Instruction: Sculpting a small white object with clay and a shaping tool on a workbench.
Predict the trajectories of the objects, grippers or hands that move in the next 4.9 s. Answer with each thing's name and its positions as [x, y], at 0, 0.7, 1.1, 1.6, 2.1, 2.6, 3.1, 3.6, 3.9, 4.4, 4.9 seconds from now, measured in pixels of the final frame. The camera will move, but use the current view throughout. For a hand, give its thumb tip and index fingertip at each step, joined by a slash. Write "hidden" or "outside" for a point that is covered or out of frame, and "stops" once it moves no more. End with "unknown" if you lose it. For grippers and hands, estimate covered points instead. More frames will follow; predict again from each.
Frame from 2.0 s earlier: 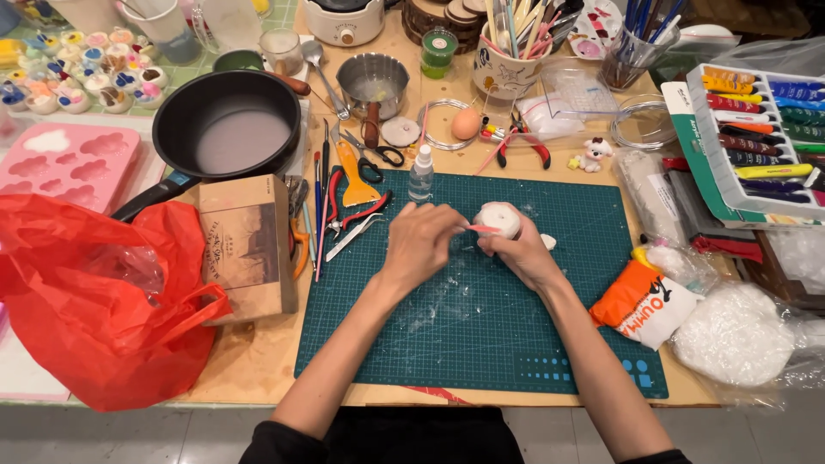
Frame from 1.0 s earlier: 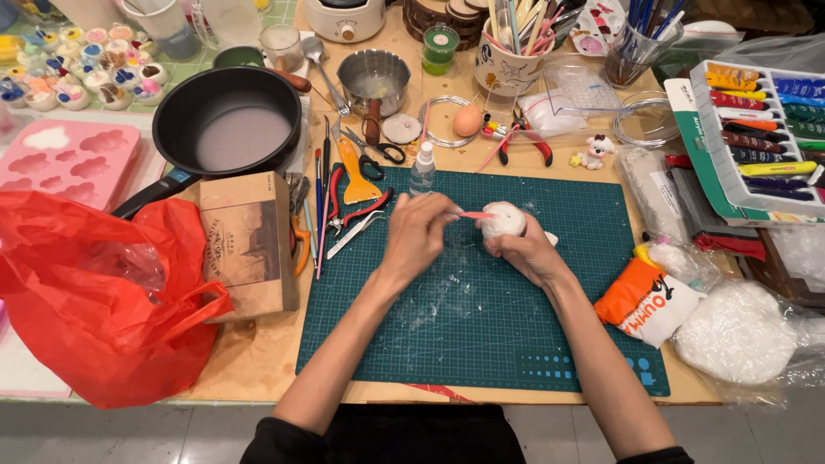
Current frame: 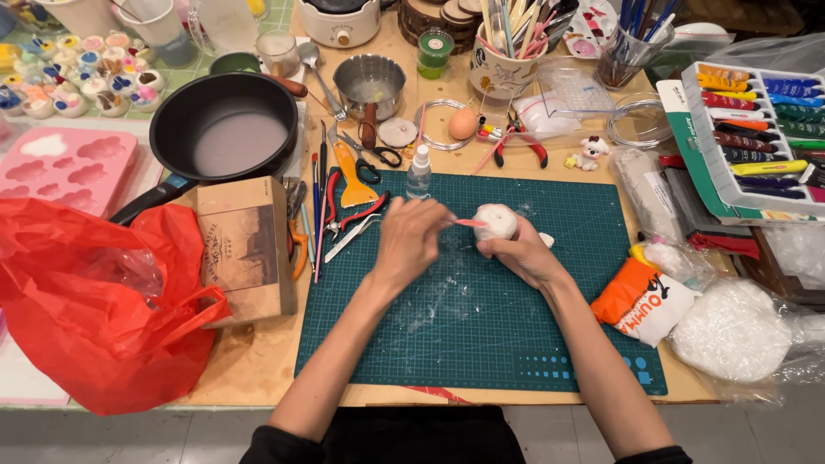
white clay ball: [495, 222] [495, 221] [499, 220] [503, 207] [507, 207] [500, 211] [510, 219] [516, 220] [514, 221] [510, 222] [504, 228]
pink sculpting tool: [462, 222] [473, 221] [476, 207] [468, 205] [468, 212] [485, 213] [494, 223] [481, 226] stops
left hand: [441, 222]/[444, 225] [450, 224]/[456, 224] [456, 209]/[457, 209] [451, 208]/[455, 204] [448, 220]/[452, 217] [463, 218]/[470, 213] [469, 233]/[482, 219] [455, 237]/[466, 229] [459, 234]/[469, 226] [453, 226]/[462, 221] [451, 223]/[465, 219]
right hand: [482, 245]/[478, 216] [480, 243]/[482, 216] [485, 241]/[483, 210] [532, 193]/[485, 196] [530, 191]/[501, 186] [523, 192]/[487, 207] [539, 189]/[494, 208] [539, 189]/[501, 208] [533, 191]/[497, 209] [529, 193]/[495, 213] [514, 198]/[489, 224]

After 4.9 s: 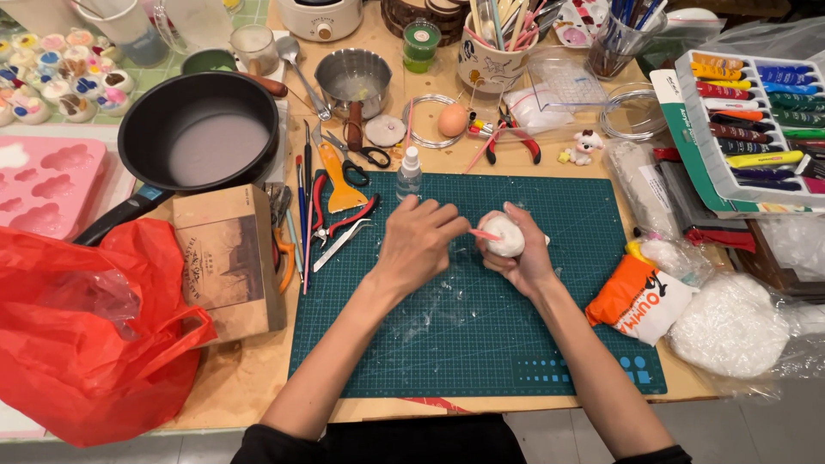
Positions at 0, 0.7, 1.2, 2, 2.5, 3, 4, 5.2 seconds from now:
white clay ball: [501, 236] [502, 234] [505, 234] [506, 229] [486, 228] [486, 230] [484, 218] [494, 213]
pink sculpting tool: [477, 232] [481, 233] [477, 236] [453, 240] hidden hidden hidden [413, 261]
left hand: [446, 236]/[461, 231] [460, 240]/[466, 238] [457, 246]/[464, 242] [444, 244]/[446, 232] [484, 252]/[489, 208] [483, 255]/[486, 223] [467, 242]/[482, 218] [478, 258]/[496, 221]
right hand: [511, 205]/[485, 232] [515, 202]/[486, 229] [517, 202]/[489, 226] [528, 194]/[497, 212] [506, 205]/[470, 209] [505, 206]/[469, 227] [513, 206]/[469, 209] [515, 212]/[498, 195]

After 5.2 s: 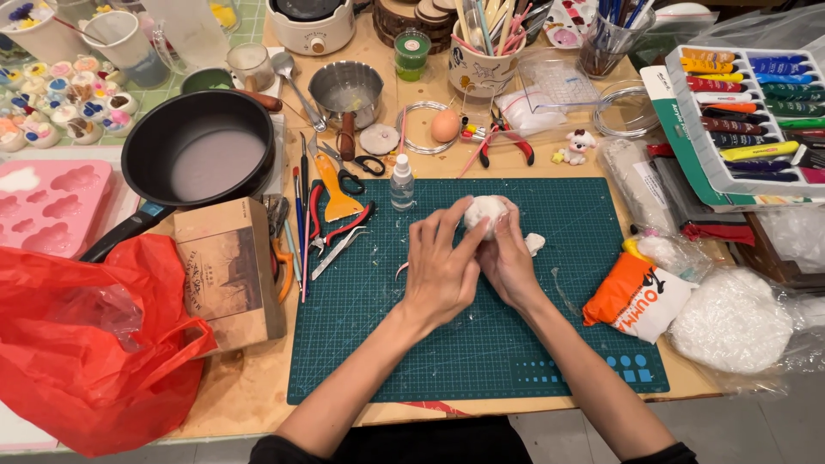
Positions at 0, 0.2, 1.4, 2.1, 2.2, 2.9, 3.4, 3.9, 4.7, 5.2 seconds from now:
white clay ball: [486, 215] [485, 215] [482, 215] [484, 223] [478, 228] [479, 232] [495, 215] [501, 213] [495, 213] [495, 221]
left hand: [470, 260]/[486, 222] [470, 255]/[482, 217] [471, 251]/[478, 215] [463, 249]/[484, 218] [467, 257]/[483, 225] [476, 259]/[482, 227] [490, 229]/[491, 200] [508, 234]/[499, 189] [501, 236]/[491, 194] [490, 218]/[496, 200]
right hand: [508, 213]/[491, 197] [505, 213]/[491, 197] [503, 212]/[489, 198] [503, 206]/[469, 215] [497, 210]/[467, 216] [506, 205]/[470, 223] [523, 203]/[490, 199] [524, 210]/[506, 183] [519, 208]/[497, 183] [508, 212]/[487, 197]

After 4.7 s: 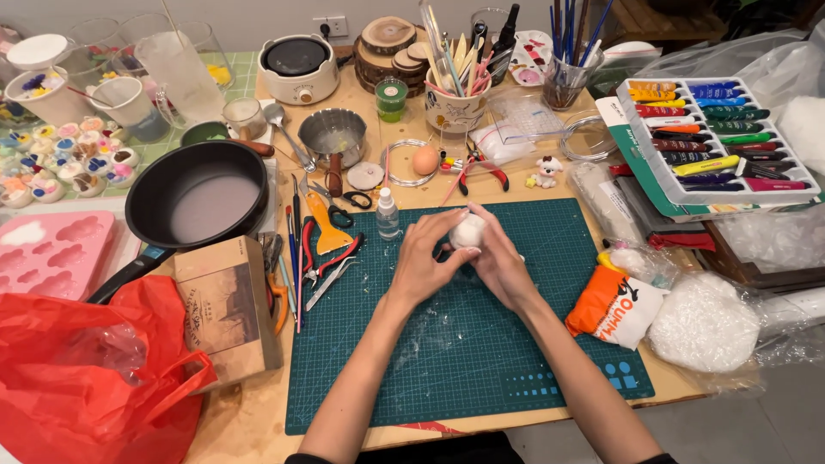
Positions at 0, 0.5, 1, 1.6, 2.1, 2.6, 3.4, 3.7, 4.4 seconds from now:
left hand: [473, 253]/[461, 215] [463, 237]/[468, 220] [448, 231]/[459, 219] [433, 227]/[450, 221] [434, 227]/[451, 220] [437, 232]/[453, 218] [421, 209]/[437, 194] [457, 235]/[454, 209] [450, 233]/[452, 213]
right hand: [488, 226]/[467, 205] [479, 231]/[460, 219] [474, 231]/[453, 222] [476, 229]/[449, 220] [481, 225]/[448, 222] [484, 223]/[452, 221] [480, 223]/[447, 231] [490, 221]/[457, 226] [466, 239]/[453, 226]

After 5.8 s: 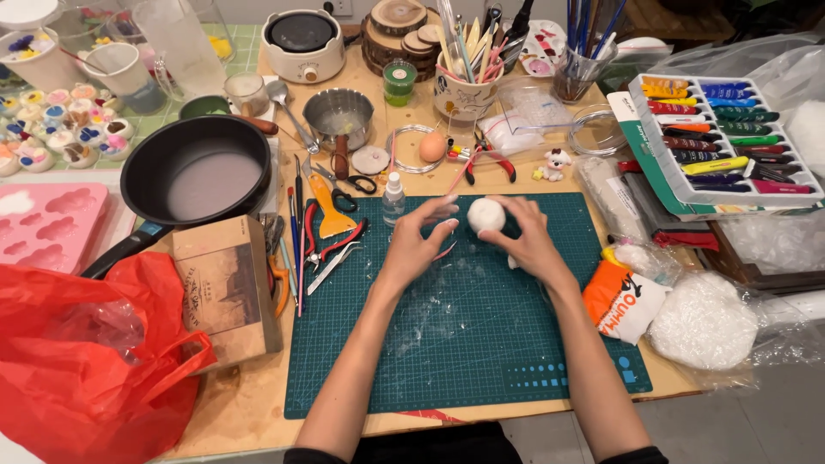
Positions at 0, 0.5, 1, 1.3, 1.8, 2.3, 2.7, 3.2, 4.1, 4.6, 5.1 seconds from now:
white clay ball: [486, 217] [485, 227] [472, 214] [475, 220] [473, 224] [463, 226] [458, 221] [462, 223] [470, 214] [478, 219] [471, 226]
left hand: [455, 224]/[453, 193] [440, 226]/[445, 209] [469, 227]/[466, 194] [456, 226]/[457, 206] [451, 227]/[458, 205] [438, 216]/[457, 201] [457, 240]/[454, 192] [456, 242]/[457, 196] [464, 234]/[449, 209] [463, 242]/[458, 210] [456, 236]/[454, 222]
right hand: [481, 239]/[490, 201] [492, 252]/[506, 202] [486, 225]/[473, 199] [498, 213]/[464, 209] [493, 226]/[468, 205] [471, 240]/[465, 201] [467, 234]/[465, 195] [490, 213]/[467, 199] [490, 215]/[471, 194] [502, 213]/[471, 207] [495, 213]/[460, 217]

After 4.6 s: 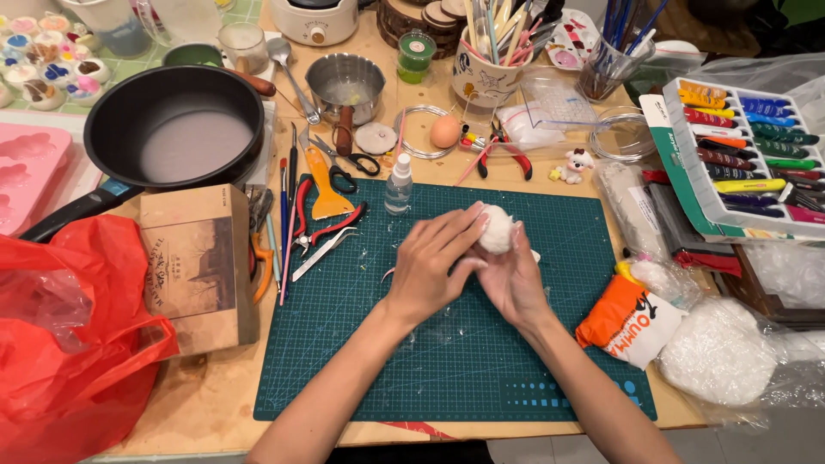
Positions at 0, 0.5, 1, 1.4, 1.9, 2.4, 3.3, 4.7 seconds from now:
left hand: [478, 255]/[479, 219] [470, 247]/[472, 231] [493, 259]/[470, 190] [486, 272]/[478, 204] [473, 249]/[480, 215] [470, 249]/[470, 222] [467, 253]/[467, 215] [465, 260]/[461, 238]
right hand: [521, 226]/[486, 214] [515, 224]/[474, 223] [509, 227]/[466, 220] [500, 230]/[475, 214] [494, 239]/[500, 204] [488, 242]/[504, 208] [474, 252]/[505, 210] [473, 255]/[484, 215]

